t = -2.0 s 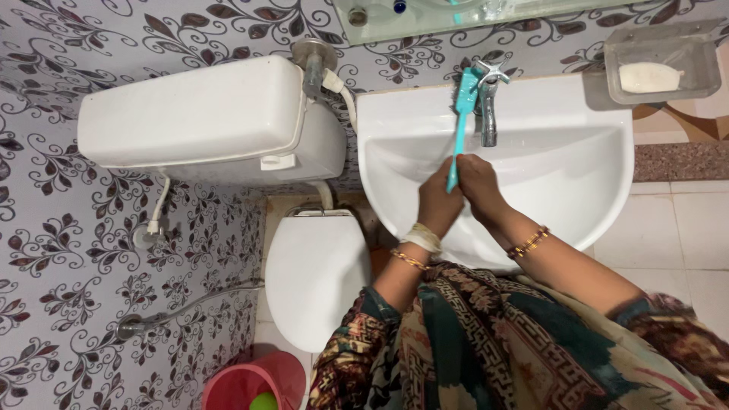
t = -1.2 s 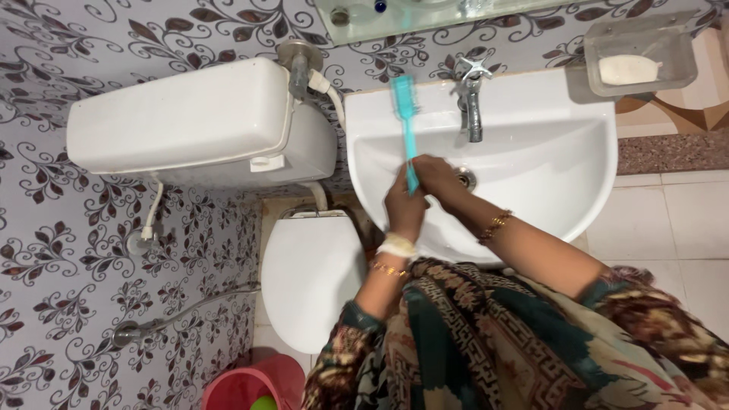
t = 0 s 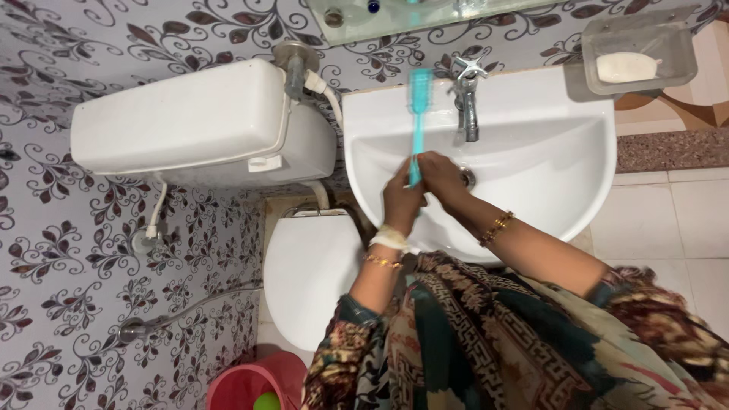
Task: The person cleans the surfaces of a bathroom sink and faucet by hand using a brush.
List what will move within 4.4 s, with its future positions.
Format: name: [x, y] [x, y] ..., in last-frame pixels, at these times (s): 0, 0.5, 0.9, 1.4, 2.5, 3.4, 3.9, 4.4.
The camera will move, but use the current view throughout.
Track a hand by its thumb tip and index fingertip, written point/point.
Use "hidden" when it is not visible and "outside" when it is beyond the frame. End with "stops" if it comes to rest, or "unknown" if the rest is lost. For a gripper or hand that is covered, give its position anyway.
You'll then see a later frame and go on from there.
turquoise long-handled scrub brush: [418, 133] [446, 130] [387, 137] [448, 133] [398, 140] [360, 216] [403, 139] [415, 140]
left hand: [422, 176]/[416, 155] [442, 172]/[435, 147] [403, 180]/[394, 159] [447, 181]/[441, 156] [408, 176]/[402, 151] [384, 250]/[367, 225] [421, 173]/[420, 164] [434, 170]/[430, 156]
right hand: [421, 156]/[414, 168] [443, 166]/[437, 177] [396, 160]/[396, 174] [450, 169]/[444, 172] [404, 160]/[403, 173] [372, 238]/[378, 253] [413, 165]/[415, 179] [427, 165]/[426, 179]

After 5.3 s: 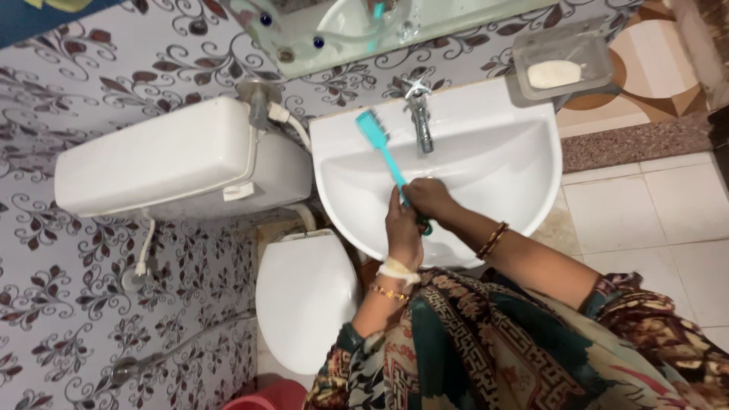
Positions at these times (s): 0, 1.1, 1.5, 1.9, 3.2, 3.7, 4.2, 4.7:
turquoise long-handled scrub brush: [392, 166] [489, 141] [494, 135] [471, 137] [533, 148] [549, 191] [534, 221] [506, 174]
left hand: [417, 209]/[407, 182] [495, 176]/[497, 165] [497, 168]/[499, 157] [480, 183]/[479, 160] [540, 192]/[536, 172] [550, 235]/[552, 214] [520, 260]/[523, 236] [495, 216]/[500, 195]
right hand: [409, 185]/[414, 199] [491, 163]/[481, 175] [492, 160]/[485, 174] [473, 164]/[468, 179] [538, 172]/[532, 187] [546, 211]/[539, 224] [523, 245]/[513, 256] [498, 198]/[493, 213]

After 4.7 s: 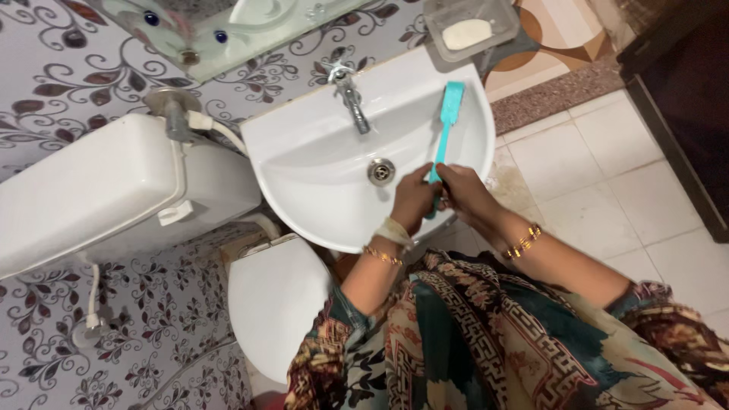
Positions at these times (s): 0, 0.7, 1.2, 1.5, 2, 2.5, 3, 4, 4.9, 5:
turquoise long-handled scrub brush: [443, 142] [420, 117] [413, 114] [372, 125] [381, 121] [392, 116] [401, 119] [394, 133] [379, 186] [342, 184]
left hand: [441, 186]/[443, 164] [423, 157]/[428, 150] [421, 156]/[424, 147] [396, 168]/[390, 151] [400, 179]/[394, 156] [411, 173]/[407, 158] [422, 174]/[416, 161] [430, 187]/[423, 173] [400, 257]/[390, 231] [381, 245]/[373, 224]
right hand: [440, 168]/[439, 183] [420, 145]/[415, 161] [416, 144]/[413, 159] [389, 152]/[389, 169] [388, 142]/[389, 160] [405, 139]/[398, 146] [415, 140]/[405, 144] [408, 150]/[402, 158] [391, 219]/[382, 210] [365, 211]/[360, 209]

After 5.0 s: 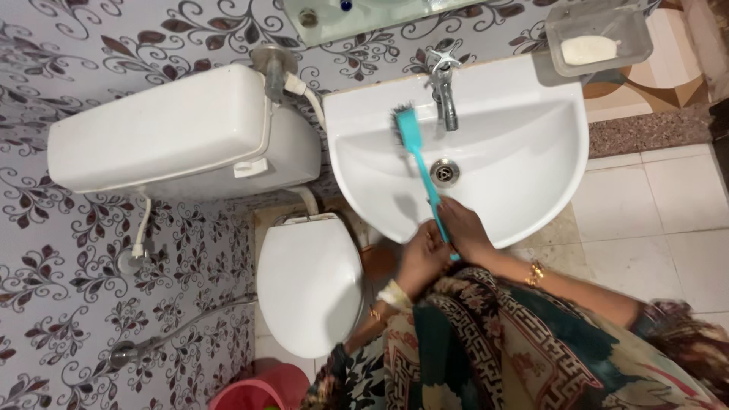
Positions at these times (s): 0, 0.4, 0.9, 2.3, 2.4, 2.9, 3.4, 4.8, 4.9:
turquoise long-handled scrub brush: [425, 177] [404, 146] [393, 133] [359, 133] [378, 129] [362, 144] [362, 167] [399, 213] [377, 194]
left hand: [452, 247]/[446, 224] [427, 203]/[418, 175] [419, 187]/[414, 165] [396, 177]/[385, 156] [411, 176]/[402, 154] [400, 192]/[386, 171] [408, 206]/[393, 189] [450, 231]/[443, 216] [436, 220]/[422, 200]
right hand: [442, 210]/[433, 206] [417, 166]/[410, 179] [408, 153]/[405, 167] [372, 146]/[373, 160] [395, 143]/[393, 157] [382, 158]/[381, 172] [383, 174]/[386, 187] [422, 210]/[426, 217] [400, 192]/[405, 201]

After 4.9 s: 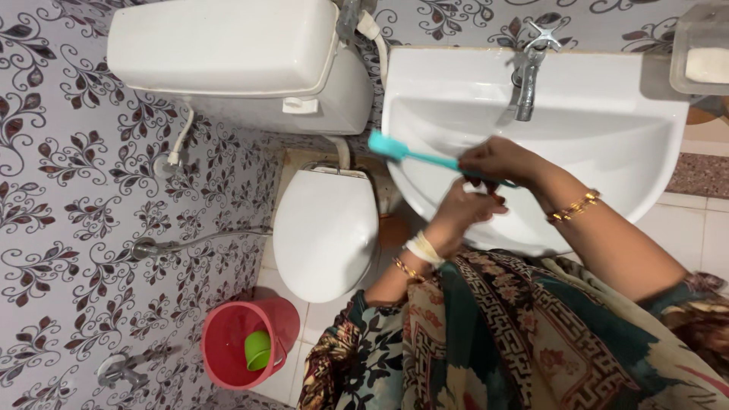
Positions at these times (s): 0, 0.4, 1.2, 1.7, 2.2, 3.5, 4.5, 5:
turquoise long-handled scrub brush: [436, 162] [432, 150] [510, 100] [468, 99] [459, 108] [618, 129] [690, 130] [707, 145]
left hand: [495, 204]/[482, 179] [486, 200]/[475, 179] [524, 173]/[524, 147] [480, 167]/[469, 139] [468, 173]/[460, 139] [593, 213]/[603, 170] [651, 208]/[655, 173] [669, 212]/[676, 186]
right hand: [462, 166]/[463, 176] [456, 155]/[452, 162] [515, 127]/[506, 130] [479, 138]/[472, 143] [468, 139]/[461, 145] [606, 170]/[587, 164] [674, 171]/[657, 171] [693, 181]/[679, 190]

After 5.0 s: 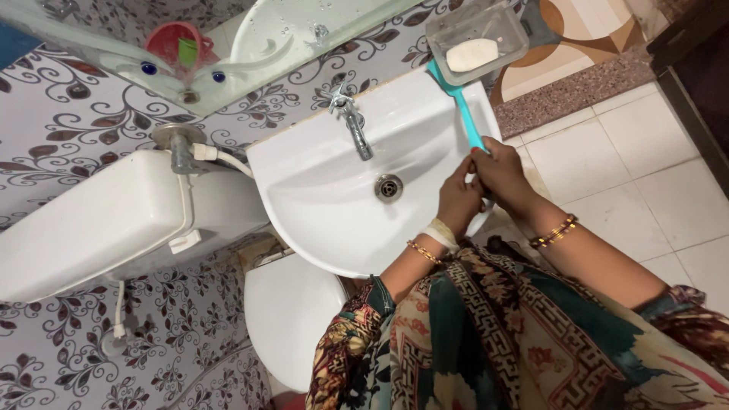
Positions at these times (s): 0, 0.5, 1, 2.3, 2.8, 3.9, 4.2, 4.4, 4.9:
turquoise long-handled scrub brush: [467, 120] [467, 115] [420, 140] [391, 139] [386, 145] [369, 149] [396, 150] [367, 158] [321, 173]
left hand: [480, 180]/[475, 155] [482, 182]/[479, 158] [445, 199]/[429, 170] [429, 197]/[416, 169] [425, 199]/[416, 176] [400, 209]/[390, 188] [416, 213]/[411, 189] [391, 219]/[382, 197] [354, 223]/[337, 200]
right hand: [474, 151]/[472, 162] [474, 152]/[468, 157] [434, 170]/[424, 169] [412, 159]/[409, 172] [410, 167]/[407, 179] [389, 172]/[386, 182] [409, 173]/[402, 180] [386, 183]/[380, 189] [340, 194]/[340, 205]

